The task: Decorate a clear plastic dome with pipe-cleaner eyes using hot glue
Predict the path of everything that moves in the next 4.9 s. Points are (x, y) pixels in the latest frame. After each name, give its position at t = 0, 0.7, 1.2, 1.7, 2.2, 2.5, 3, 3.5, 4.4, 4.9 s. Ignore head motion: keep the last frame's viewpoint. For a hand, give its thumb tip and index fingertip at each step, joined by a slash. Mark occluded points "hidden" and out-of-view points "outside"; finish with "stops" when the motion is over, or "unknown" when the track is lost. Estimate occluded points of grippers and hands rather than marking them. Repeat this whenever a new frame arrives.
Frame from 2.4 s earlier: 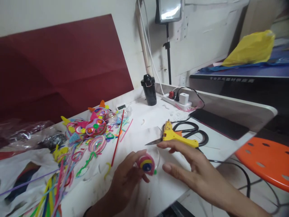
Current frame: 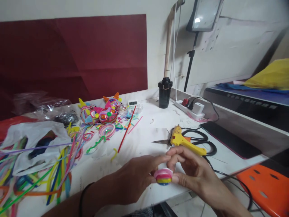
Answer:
clear plastic dome with eye and green nose: (163, 172) (138, 150) (131, 150) (131, 152) (132, 151) stops
left hand: (160, 177)/(174, 157) (133, 158)/(139, 140) (126, 159)/(130, 142) (126, 160)/(130, 144) (128, 157)/(132, 140) (129, 158)/(131, 139) (130, 157)/(132, 139) (129, 157)/(132, 140) (133, 162)/(134, 145) (135, 164)/(136, 144)
right hand: (170, 176)/(167, 157) (141, 153)/(145, 141) (131, 156)/(136, 141) (131, 156)/(137, 144) (134, 154)/(138, 142) (135, 153)/(138, 141) stops

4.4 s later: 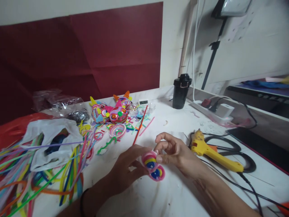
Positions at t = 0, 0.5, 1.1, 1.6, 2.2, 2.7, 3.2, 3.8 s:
clear plastic dome with eye and green nose: (150, 157) (150, 158) (149, 152) (153, 151) (160, 152) (162, 154) (161, 154) (162, 160)
left hand: (149, 171)/(152, 152) (151, 173)/(153, 151) (145, 161)/(142, 137) (153, 148)/(155, 143) (162, 149)/(162, 152) (161, 149)/(160, 154) (162, 150)/(161, 156) (164, 153)/(159, 156)
right hand: (155, 161)/(156, 143) (155, 162)/(156, 144) (152, 158)/(157, 141) (157, 153)/(162, 140) (165, 153)/(168, 140) (165, 154)/(167, 139) (165, 156)/(167, 141) (162, 160)/(166, 142)

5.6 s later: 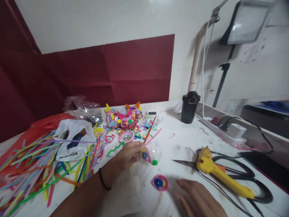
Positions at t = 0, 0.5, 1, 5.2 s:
clear plastic dome with eye and green nose: (152, 154) (147, 153) (146, 152) (152, 162)
pink, yellow and blue pipe-cleaner eye: (159, 183) (159, 183) (159, 183) (167, 169)
left hand: (148, 145)/(142, 151) (141, 146)/(136, 153) (141, 143)/(135, 152) (147, 163)/(143, 158)

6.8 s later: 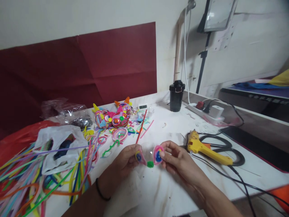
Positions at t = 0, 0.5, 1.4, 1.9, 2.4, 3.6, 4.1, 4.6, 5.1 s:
pink, yellow and blue pipe-cleaner eye: (158, 155) (159, 156) (160, 163) (160, 160) (162, 155) (161, 156) (161, 158) stops
left hand: (143, 148)/(139, 155) (142, 148)/(140, 156) (140, 147)/(140, 157) (136, 142)/(140, 145) (137, 142)/(134, 135) (138, 140)/(145, 146) (140, 142)/(147, 150) (143, 145)/(143, 152) (141, 144)/(142, 151)
right hand: (160, 151)/(161, 151) (161, 155)/(161, 147) (161, 159)/(158, 147) (162, 158)/(159, 146) (164, 154)/(162, 143) (163, 155)/(161, 144) (163, 156)/(160, 145) (162, 156)/(161, 145) (160, 155)/(163, 151)

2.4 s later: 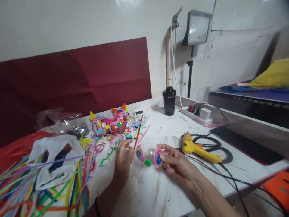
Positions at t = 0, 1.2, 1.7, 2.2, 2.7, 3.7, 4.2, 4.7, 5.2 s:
yellow hot glue gun: (198, 151) (198, 151) (198, 151) (198, 151) (198, 151) (194, 147) (200, 144) (188, 162) (185, 163)
clear plastic dome with eye and green nose: (147, 156) (146, 156) (147, 159) (147, 160) (146, 158) (143, 151) (144, 154) (147, 159) (147, 158)
pink, yellow and blue pipe-cleaner eye: (158, 158) (158, 159) (158, 161) (157, 160) (157, 161) (149, 170) stops
left hand: (134, 148)/(131, 141) (136, 145)/(143, 150) (137, 147)/(145, 155) (140, 150)/(141, 157) (139, 149)/(139, 156) (138, 148)/(136, 152) (141, 149)/(142, 158) (143, 152)/(145, 162) (145, 154)/(148, 164)
right hand: (159, 157)/(158, 147) (159, 157)/(157, 148) (159, 159)/(157, 149) (159, 159)/(157, 149) (156, 158)/(159, 155) (195, 151)/(191, 143) (202, 153)/(198, 141) (196, 173)/(185, 174) (192, 174)/(185, 176)

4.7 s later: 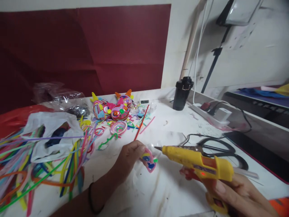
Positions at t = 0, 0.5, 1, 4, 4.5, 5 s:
left hand: (149, 146)/(148, 156) (151, 148)/(152, 159) (152, 151)/(153, 161) (151, 148)/(149, 158) (152, 151)/(152, 162) (151, 150)/(152, 161)

